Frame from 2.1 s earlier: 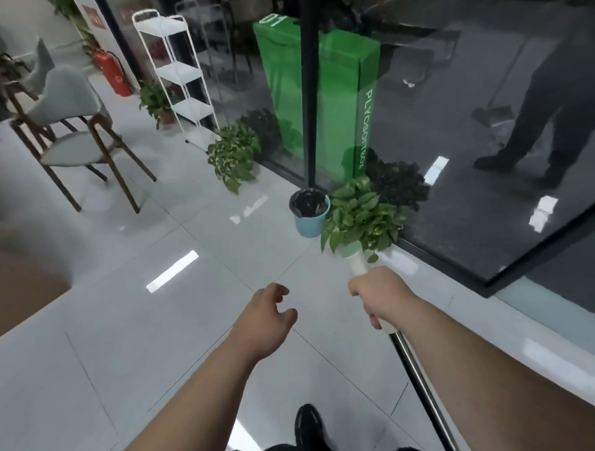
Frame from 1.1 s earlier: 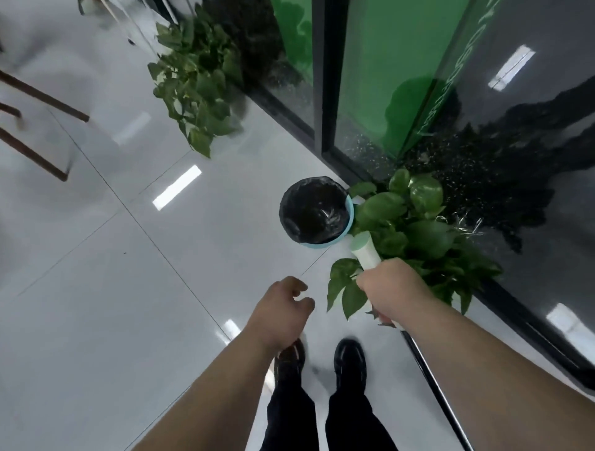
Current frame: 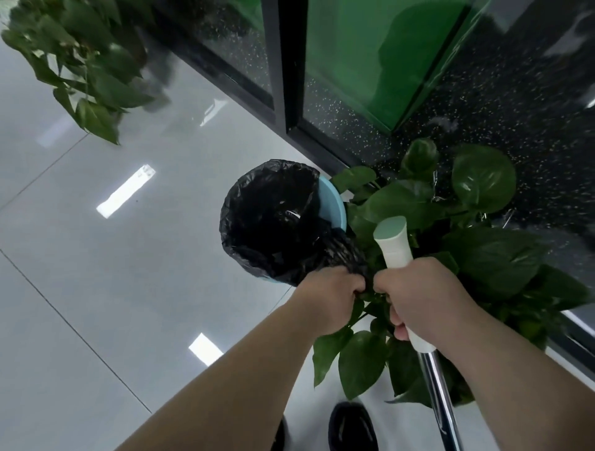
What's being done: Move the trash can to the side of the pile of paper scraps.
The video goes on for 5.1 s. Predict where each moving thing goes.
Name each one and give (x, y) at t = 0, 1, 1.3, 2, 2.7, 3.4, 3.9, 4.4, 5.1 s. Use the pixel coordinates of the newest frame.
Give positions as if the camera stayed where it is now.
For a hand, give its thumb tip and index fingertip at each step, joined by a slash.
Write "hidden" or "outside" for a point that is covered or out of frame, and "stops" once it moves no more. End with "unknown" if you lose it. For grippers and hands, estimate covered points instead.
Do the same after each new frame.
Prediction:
blue trash can with black bag: (283, 221) (279, 218) (279, 221) (243, 240) (249, 240) (243, 243) (232, 243) (187, 267) hidden
broom with green-capped handle: (432, 372) (431, 332) (430, 337) (330, 349) (326, 344) (345, 369) (338, 383) (321, 441) hidden
left hand: (350, 288)/(362, 287) (328, 220)/(347, 204) (354, 255)/(361, 241) (253, 335)/(279, 321) (228, 287)/(211, 279) (202, 296)/(188, 281) (216, 291)/(206, 298) (169, 317)/(159, 312) unknown
right hand: (381, 281)/(390, 300) (388, 269)/(396, 286) (386, 276)/(396, 288) (276, 265)/(295, 275) (288, 262)/(299, 266) (324, 291)/(321, 302) (317, 294)/(318, 308) (283, 347)/(283, 359) unknown

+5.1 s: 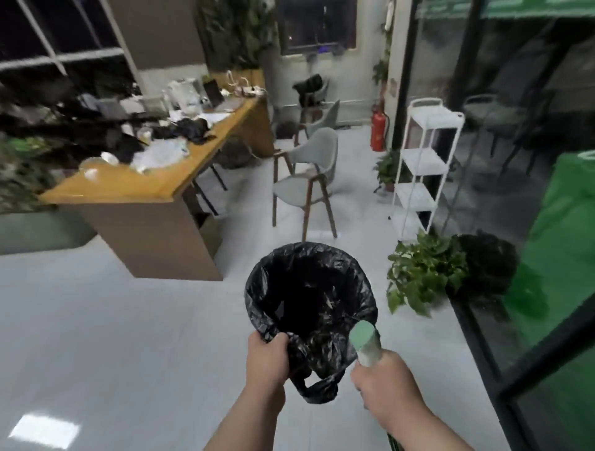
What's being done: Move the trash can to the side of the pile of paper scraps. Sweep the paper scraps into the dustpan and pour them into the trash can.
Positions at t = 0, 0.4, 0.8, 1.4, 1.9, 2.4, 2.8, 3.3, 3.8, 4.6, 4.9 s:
blue trash can with black bag: (311, 305) outside outside outside outside outside outside outside outside stops
broom with green-capped handle: (390, 428) (76, 441) outside outside outside outside outside outside outside outside outside
left hand: (283, 340)/(280, 334) outside outside outside outside outside outside outside outside unknown
right hand: (356, 373)/(361, 380) (14, 395)/(4, 401) outside outside outside outside outside outside outside outside outside

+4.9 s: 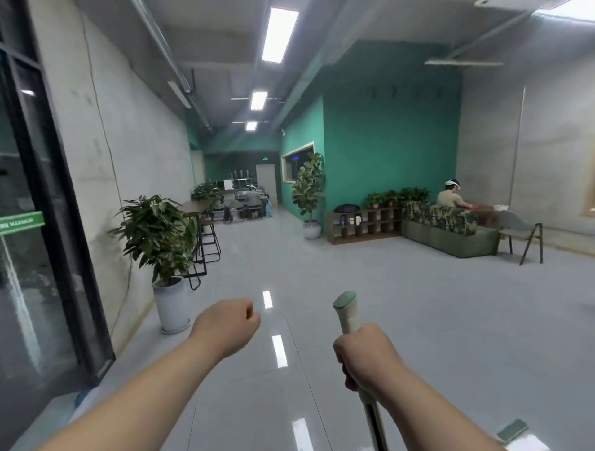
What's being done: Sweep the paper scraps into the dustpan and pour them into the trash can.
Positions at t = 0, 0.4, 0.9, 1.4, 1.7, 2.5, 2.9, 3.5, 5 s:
broom with green-capped handle: (372, 414) (388, 413) outside outside outside (576, 392) (549, 365) (515, 377) (503, 421)
long-handled dustpan: (511, 431) (511, 431) (511, 431) (511, 431) outside outside outside outside outside
pile of white paper scraps: outside outside outside outside outside outside outside outside (454, 414)
left hand: (251, 312)/(242, 325) (304, 315)/(293, 320) (367, 368)/(366, 379) (552, 439)/outside (590, 434)/(587, 445) (516, 422)/outside (497, 421)/(509, 427) outside outside
right hand: (350, 357)/(347, 351) (369, 350)/(367, 346) (435, 385)/(430, 383) outside outside (521, 348)/(522, 349) (508, 345)/(509, 345) (518, 357)/(510, 366) (529, 439)/(532, 434)

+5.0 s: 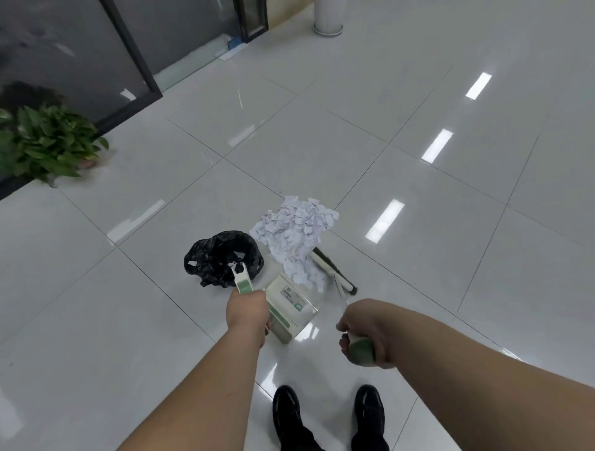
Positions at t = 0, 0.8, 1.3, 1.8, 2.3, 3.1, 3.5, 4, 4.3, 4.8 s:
broom with green-capped handle: (342, 298) (328, 326) (324, 312) (298, 314) (320, 318) (313, 325) (368, 289) (405, 325) (408, 331) (390, 336)
long-handled dustpan: (288, 309) (282, 320) (267, 331) (254, 337) (259, 356) (262, 350) (280, 347) (323, 356) (329, 344) (264, 319)
pile of white paper scraps: (296, 234) (292, 240) (286, 234) (285, 230) (289, 233) (293, 229) (306, 226) stops
left hand: (257, 298)/(259, 292) (248, 310)/(249, 305) (225, 335)/(228, 327) (218, 332)/(221, 329) (217, 357)/(220, 351) (223, 345)/(225, 340) (236, 369)/(238, 362) (271, 407)/(270, 405) (253, 442)/(249, 447) (165, 448)/outside
right hand: (339, 332)/(344, 335) (332, 348)/(334, 354) (329, 323)/(333, 321) (314, 340)/(318, 344) (366, 323)/(367, 329) (360, 326)/(363, 329) (408, 302)/(409, 301) (414, 321)/(412, 322) (409, 318)/(401, 317) (392, 315)/(386, 318)

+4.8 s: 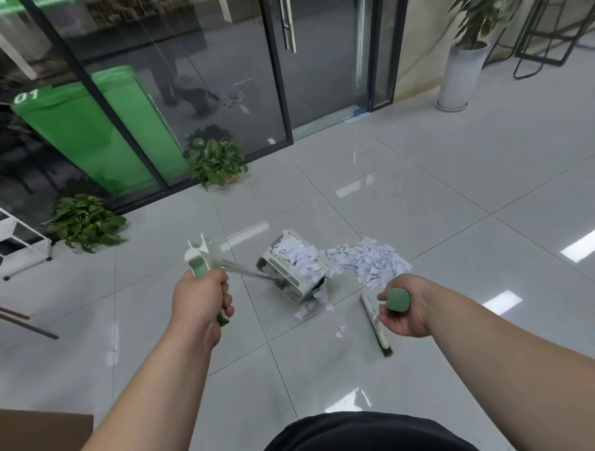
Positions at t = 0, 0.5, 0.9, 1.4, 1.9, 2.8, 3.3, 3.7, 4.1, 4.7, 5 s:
blue trash can with black bag: (276, 272) (276, 272) (276, 272) (276, 272) (276, 272) (276, 272) (276, 272) (276, 272) (276, 272) (286, 257) (271, 249)
broom with green-capped handle: (379, 316) (366, 308) (361, 304) (361, 299) (365, 296) (372, 299) (360, 299) (353, 297) (353, 297) (350, 294) (341, 297)
long-handled dustpan: (294, 267) (268, 244) (267, 247) (284, 247) (287, 245) (274, 239) (241, 243) (257, 297) (292, 325) (292, 284) (270, 278)
left hand: (223, 281)/(218, 274) (248, 271)/(251, 252) (253, 296)/(260, 265) (269, 317)/(276, 291) (279, 340)/(282, 341) (247, 341)/(254, 338) (205, 338)/(209, 329) (210, 340)/(208, 336) (239, 345)/(233, 337) (249, 297)/(245, 291) (230, 287)/(229, 281)
right hand: (385, 300)/(381, 302) (372, 290)/(371, 291) (372, 284)/(369, 284) (372, 284)/(372, 285) (374, 290)/(372, 290) (375, 294)/(373, 295) (354, 295)/(357, 296) (348, 299)/(352, 297) (350, 300)/(355, 299) (356, 302)/(353, 296) (350, 321)/(349, 314)

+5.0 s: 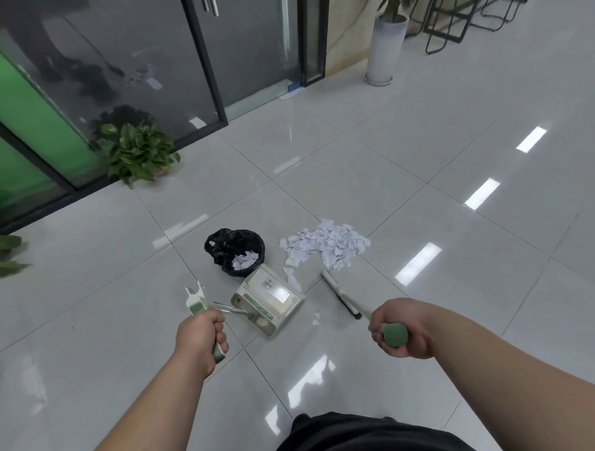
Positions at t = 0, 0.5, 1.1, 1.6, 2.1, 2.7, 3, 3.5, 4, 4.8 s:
broom with green-capped handle: (361, 309) (298, 323) (321, 289) (396, 213) (371, 200) (331, 172) (335, 168) (338, 145) (336, 175) (370, 173)
long-handled dustpan: (268, 299) (218, 368) (244, 362) (340, 286) (347, 249) (316, 220) (302, 215) (297, 206) (291, 207) (294, 213)
pile of white paper scraps: (330, 244) (330, 244) (321, 235) (383, 194) (375, 185) (345, 174) (342, 169) (327, 161) (318, 177) (325, 195)
left hand: (220, 322)/(219, 315) (164, 378)/(162, 370) (206, 375)/(200, 369) (292, 310)/(289, 306) (311, 269)/(309, 265) (275, 233)/(271, 229) (274, 222)/(273, 218) (275, 210)/(277, 204) (278, 211)/(279, 208) (279, 216)/(283, 212)
right hand: (376, 335)/(375, 327) (333, 329)/(330, 328) (357, 275)/(358, 285) (422, 213)/(419, 213) (392, 198)/(391, 202) (346, 165)/(347, 171) (348, 163)/(348, 169) (354, 158)/(353, 160) (356, 193)/(355, 195) (396, 188)/(396, 190)

